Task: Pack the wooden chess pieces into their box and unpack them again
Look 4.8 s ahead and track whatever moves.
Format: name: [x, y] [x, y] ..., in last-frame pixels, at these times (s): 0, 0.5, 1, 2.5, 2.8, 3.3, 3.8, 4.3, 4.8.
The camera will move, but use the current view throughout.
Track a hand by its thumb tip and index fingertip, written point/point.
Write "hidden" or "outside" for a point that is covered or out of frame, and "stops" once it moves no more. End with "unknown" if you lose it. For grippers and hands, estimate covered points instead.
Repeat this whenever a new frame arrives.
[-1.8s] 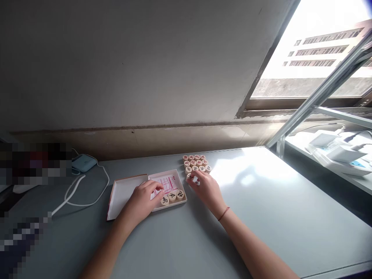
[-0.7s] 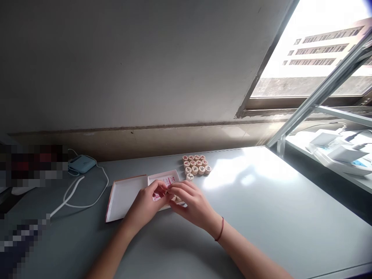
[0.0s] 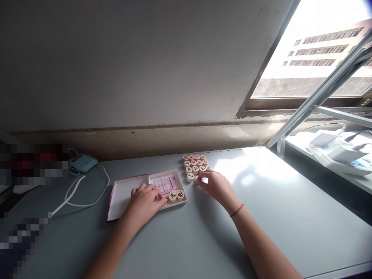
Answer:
round wooden chess piece, black character: [164, 201] [163, 197] [166, 189] [197, 176] stops
round wooden chess piece, black character: [173, 196] [173, 196] [173, 196] [172, 195] [172, 195] [173, 190] [206, 175] [204, 178] [204, 178]
left hand: [164, 198]/[161, 203] [160, 193]/[161, 196] [167, 192]/[167, 187] [172, 196]/[173, 193] [174, 198]/[174, 194] [174, 191]/[174, 187] [168, 191]/[170, 197] [166, 191]/[168, 195] [172, 197]/[173, 198]
right hand: [199, 179]/[199, 184] [194, 175]/[195, 182] [180, 190]/[175, 185] [200, 181]/[203, 179] [196, 182]/[202, 182] [180, 193]/[172, 188] [208, 178]/[207, 180] [209, 182]/[207, 183] [206, 179]/[206, 181]

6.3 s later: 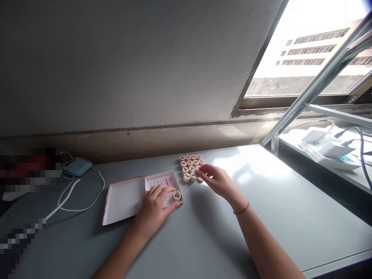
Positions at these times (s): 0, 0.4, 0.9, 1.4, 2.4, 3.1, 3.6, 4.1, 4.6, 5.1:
round wooden chess piece, black character: [177, 195] [176, 195] [189, 182] [196, 178] [206, 178] hidden hidden hidden hidden hidden
round wooden chess piece, black character: hidden hidden [178, 199] [178, 199] [178, 198] [208, 175] [208, 176] [206, 175] stops
left hand: [176, 201]/[176, 193] [174, 202]/[177, 193] [174, 203]/[180, 198] [173, 203]/[179, 196] [172, 203]/[175, 194] [170, 202]/[175, 195] [170, 202]/[175, 197] [170, 202]/[174, 197] [171, 202]/[176, 195] [149, 215]/[153, 200]
right hand: [198, 173]/[198, 174] [203, 177]/[206, 177] [188, 185]/[189, 185] [193, 177]/[192, 181] [185, 194]/[180, 193] [210, 175]/[213, 181] [211, 182]/[215, 178] [203, 180]/[212, 176] [209, 179]/[213, 177] [168, 182]/[165, 181]

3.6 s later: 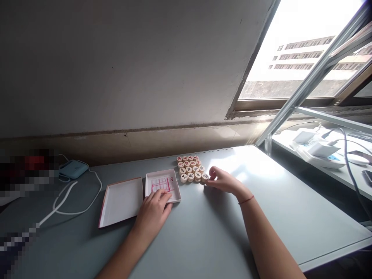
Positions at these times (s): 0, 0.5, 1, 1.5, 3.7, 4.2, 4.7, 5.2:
folded red-lined chess board sheet: [162, 185] [162, 185] [162, 185] [157, 187] [201, 198] stops
left hand: [168, 203]/[172, 198] [167, 203]/[172, 198] [168, 203]/[173, 196] [147, 216]/[151, 202] unknown
right hand: [208, 183]/[212, 178] [200, 181]/[208, 176] [206, 180]/[210, 177] [166, 183]/[162, 182] [163, 223]/[165, 226] [164, 221]/[166, 224] [171, 217]/[171, 221] [172, 216]/[176, 224]

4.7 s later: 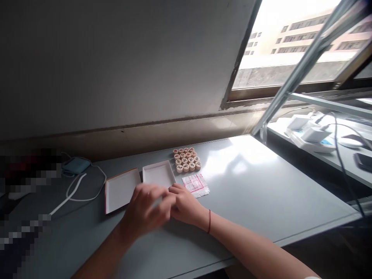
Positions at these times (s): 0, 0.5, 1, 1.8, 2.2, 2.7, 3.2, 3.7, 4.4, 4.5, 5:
white box tray: [159, 176] [159, 176] [159, 176] [159, 181] [162, 194] [171, 205] [170, 206] [172, 209] stops
folded red-lined chess board sheet: [196, 185] [196, 185] [196, 185] [190, 188] [193, 196] [165, 203] [164, 204] [165, 208] stops
stacked wooden chess pieces, red character: [175, 151] [175, 151] [175, 151] [175, 151] [175, 151] [175, 151] [175, 151] [173, 153] [156, 186] [155, 186] [155, 197]
right hand: [166, 204]/[166, 207] [167, 203]/[171, 209] [168, 204]/[171, 210] [195, 186]/[192, 186] [193, 184]/[195, 190] [166, 195]/[162, 193] [168, 196]/[166, 193] [172, 155]/[171, 152] [155, 188]/[158, 186] [157, 187]/[159, 185] [162, 189]/[161, 185]

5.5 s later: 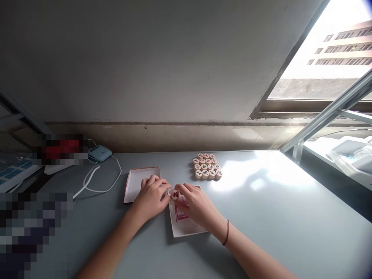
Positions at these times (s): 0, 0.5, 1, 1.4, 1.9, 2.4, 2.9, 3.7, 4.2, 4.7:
stacked wooden chess pieces, red character: [201, 156] [201, 156] [201, 155] [183, 178] [183, 192] [180, 193] stops
left hand: [165, 193]/[173, 191] [172, 193]/[176, 188] [174, 196]/[179, 189] [180, 192]/[180, 174] [182, 195]/[185, 196] [172, 198]/[179, 189] [171, 197]/[179, 190] [173, 196]/[179, 191] [175, 195]/[179, 188] [179, 192]/[178, 184]
right hand: [179, 199]/[176, 196] [182, 187]/[182, 183] [199, 157]/[199, 156] [182, 175]/[181, 172] [192, 183]/[191, 182] [184, 197]/[182, 196] [181, 197]/[177, 197] [183, 197]/[179, 200] [184, 195]/[184, 193] [203, 156]/[203, 154]

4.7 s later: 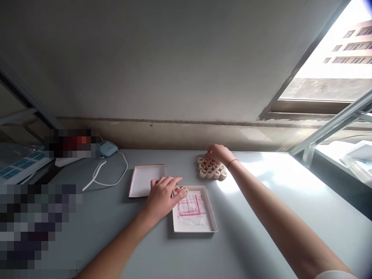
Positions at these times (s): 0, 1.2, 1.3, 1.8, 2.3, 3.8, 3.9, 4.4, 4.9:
white box tray: [193, 210] [193, 210] [193, 210] [193, 210] [195, 210] [187, 197] stops
folded red-lined chess board sheet: [191, 208] [191, 208] [191, 208] [191, 208] [191, 207] [192, 197] [192, 197] [192, 197] [186, 195]
stacked wooden chess pieces, red character: [176, 191] hidden hidden hidden hidden hidden hidden hidden [173, 180]
stacked wooden chess pieces, red character: [184, 190] hidden hidden hidden [184, 189] hidden hidden hidden [180, 180]
stacked wooden chess pieces, red character: [210, 154] [193, 187] [194, 189] [195, 189] [191, 189] hidden hidden hidden [188, 180]
stacked wooden chess pieces, red character: [218, 155] [218, 155] [218, 155] [218, 155] [218, 155] [203, 168] [201, 170] [196, 179] [195, 181]
left hand: [183, 190]/[182, 182] [194, 189]/[196, 185] [195, 192]/[196, 190] [190, 194]/[191, 193] [181, 192]/[184, 189] [202, 175]/[208, 163] [201, 177]/[205, 169] [196, 184]/[197, 186] [174, 181]/[175, 176]
right hand: [208, 155]/[208, 154] [203, 175]/[202, 176] [204, 174]/[203, 175] [202, 191]/[196, 188] [195, 190]/[194, 194] [202, 167]/[203, 174] [206, 168]/[204, 173] [207, 173]/[206, 172] [198, 184]/[196, 187]

